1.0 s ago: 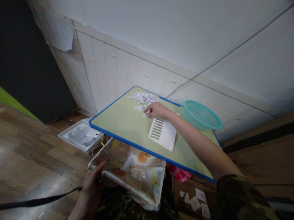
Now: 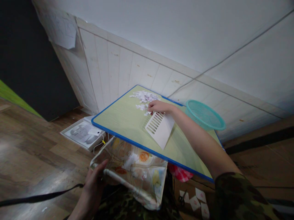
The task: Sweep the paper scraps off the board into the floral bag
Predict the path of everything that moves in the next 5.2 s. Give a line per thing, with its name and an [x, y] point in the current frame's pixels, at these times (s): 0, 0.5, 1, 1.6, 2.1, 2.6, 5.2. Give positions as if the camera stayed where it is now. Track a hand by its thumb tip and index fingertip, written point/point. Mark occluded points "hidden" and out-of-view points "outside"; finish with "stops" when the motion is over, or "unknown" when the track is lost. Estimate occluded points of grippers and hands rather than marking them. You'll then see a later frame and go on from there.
white slotted plastic scraper: [160, 128] [161, 127] [159, 126] [161, 126] [174, 119] [181, 110] [177, 110]
right hand: [149, 111]/[149, 113] [150, 111]/[150, 113] [147, 108]/[151, 111] [149, 110]/[151, 110] [168, 106]/[172, 108] [186, 106]/[184, 106] [180, 112]/[178, 111]

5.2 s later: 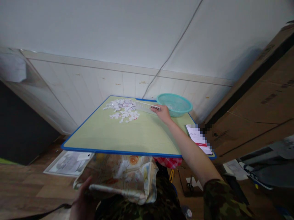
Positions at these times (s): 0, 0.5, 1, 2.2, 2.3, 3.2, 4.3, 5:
white slotted plastic scraper: [148, 108] [148, 109] [147, 112] [148, 107] [148, 107] [146, 111] [148, 116] [152, 117]
right hand: [150, 109]/[150, 108] [150, 109]/[151, 109] [149, 111]/[150, 111] [153, 109]/[151, 108] [153, 109]/[152, 108] [150, 111]/[150, 110] [151, 115]/[152, 113] [154, 115]/[156, 113]

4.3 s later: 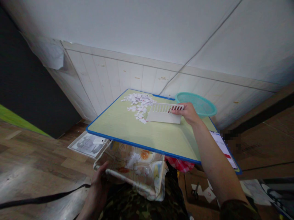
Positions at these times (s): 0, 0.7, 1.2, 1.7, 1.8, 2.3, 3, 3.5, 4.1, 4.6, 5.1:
white slotted plastic scraper: [165, 113] [170, 115] [168, 114] [162, 116] [164, 114] [167, 113] [169, 116] [161, 120] [160, 120] [159, 122] [171, 141]
right hand: [169, 112]/[170, 111] [173, 113]/[175, 111] [173, 112]/[174, 110] [167, 114]/[169, 113] [169, 114]/[170, 112] [171, 111]/[174, 109] [173, 114]/[174, 112] [168, 117]/[168, 115] [167, 119]/[165, 115] [167, 120]/[166, 117] [177, 144]/[174, 143]

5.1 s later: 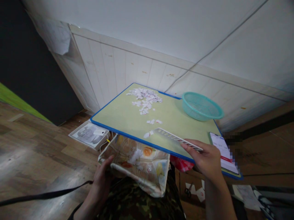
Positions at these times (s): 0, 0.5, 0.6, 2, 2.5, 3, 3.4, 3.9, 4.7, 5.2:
white slotted plastic scraper: [177, 140] [169, 144] [169, 147] [176, 134] [172, 131] [176, 134] [180, 126] [171, 133] [170, 147] [170, 133]
right hand: [183, 144]/[181, 143] [175, 146]/[170, 145] [176, 148]/[170, 147] [182, 137]/[180, 136] [179, 135]/[177, 134] [184, 138]/[181, 137] [186, 129]/[183, 127] [178, 137]/[176, 137] [176, 148]/[172, 148] [176, 137]/[174, 136]

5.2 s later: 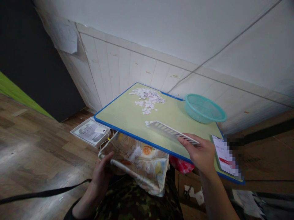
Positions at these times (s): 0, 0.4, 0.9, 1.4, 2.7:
white slotted plastic scraper: [173, 133] [168, 127] [165, 148] [157, 131] [161, 127]
right hand: [179, 138]/[177, 137] [173, 132]/[170, 131] [172, 150]/[164, 149] [170, 137]/[161, 133] [178, 137]/[167, 131]

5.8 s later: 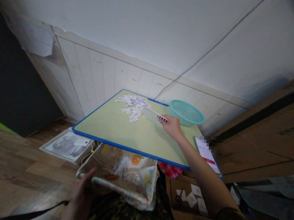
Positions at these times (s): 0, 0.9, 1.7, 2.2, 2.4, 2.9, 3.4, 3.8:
white slotted plastic scraper: [155, 115] [154, 122] [159, 142] [158, 148] [157, 144] [168, 151] [169, 150] [167, 124]
left hand: [95, 175]/[94, 171] [97, 169]/[95, 169] stops
right hand: [160, 119]/[157, 118] [161, 125]/[158, 124] [166, 145]/[162, 144] [166, 150]/[160, 150] [164, 148]/[158, 149] [175, 153]/[173, 153] [176, 152]/[173, 152] [172, 127]/[170, 124]

